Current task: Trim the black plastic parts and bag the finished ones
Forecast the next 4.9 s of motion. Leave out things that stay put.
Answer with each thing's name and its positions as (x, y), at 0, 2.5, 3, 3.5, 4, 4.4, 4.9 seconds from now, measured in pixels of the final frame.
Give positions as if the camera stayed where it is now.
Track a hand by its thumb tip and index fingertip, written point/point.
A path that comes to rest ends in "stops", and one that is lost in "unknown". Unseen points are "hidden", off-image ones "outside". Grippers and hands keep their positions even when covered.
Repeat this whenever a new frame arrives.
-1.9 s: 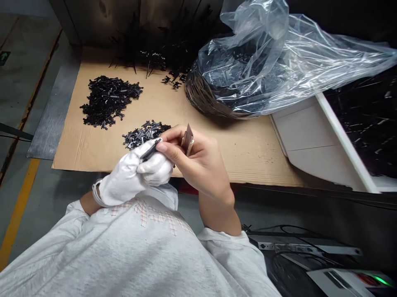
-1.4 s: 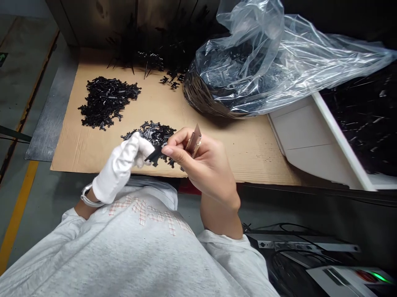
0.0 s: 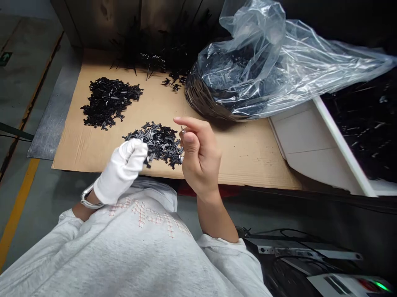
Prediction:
white utility knife: (183, 132) (166, 165) (165, 160) (187, 136) (186, 148) hidden hidden
small black plastic part: hidden (155, 163) (154, 162) (153, 156) (148, 161) (148, 165) (145, 166)
right hand: (185, 134)/(170, 122) (156, 176)/(142, 144) (163, 172)/(147, 145) (157, 145)/(158, 151) (179, 154)/(161, 133) (162, 160)/(147, 143) (166, 149)/(150, 135)

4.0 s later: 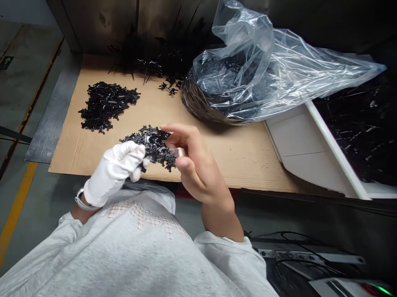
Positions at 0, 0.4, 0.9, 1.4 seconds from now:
left hand: (149, 145)/(146, 163) (145, 147)/(142, 166) (144, 148)/(139, 167) (140, 140)/(133, 141)
right hand: (170, 159)/(154, 137) (156, 164)/(141, 148) (159, 154)/(144, 139) (121, 128)/(118, 126)

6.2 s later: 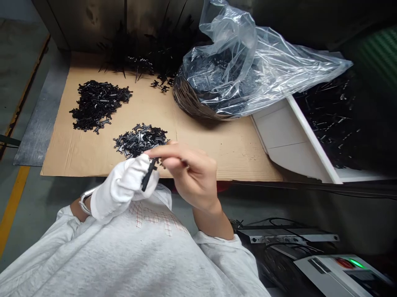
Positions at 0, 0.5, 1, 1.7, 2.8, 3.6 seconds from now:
white utility knife: hidden (181, 159) (179, 153) (165, 164) (171, 137) (127, 121)
small black plastic part: (149, 174) (145, 165) (145, 164) (143, 166) hidden hidden
right hand: (159, 163)/(143, 157) (150, 161)/(142, 155) (150, 157)/(157, 162) (170, 167)/(151, 142) (155, 135)/(153, 129) (125, 126)/(122, 124)

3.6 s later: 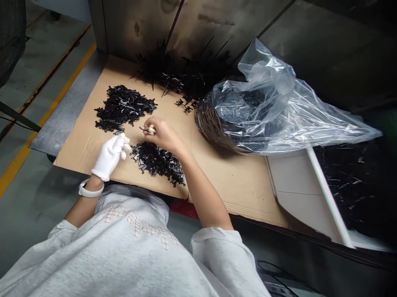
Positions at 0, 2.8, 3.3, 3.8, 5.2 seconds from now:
white utility knife: (149, 130) (203, 196) (212, 175) (228, 176) (221, 156)
small black plastic part: hidden (191, 194) (182, 185) (185, 180) (170, 177)
right hand: (146, 135)/(144, 132) (197, 205)/(180, 171) (193, 174)/(183, 180) (204, 173)/(197, 182) (223, 165)/(210, 140)

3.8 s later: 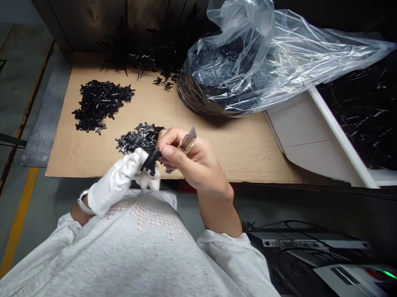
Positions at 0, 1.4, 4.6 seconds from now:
white utility knife: (186, 144) (181, 125) (190, 142)
small black plastic part: (151, 160) (143, 162) hidden
left hand: (138, 149)/(147, 174) (143, 153)/(132, 163) unknown
right hand: (159, 147)/(163, 159) (184, 134)/(168, 112) (159, 147)/(166, 155)

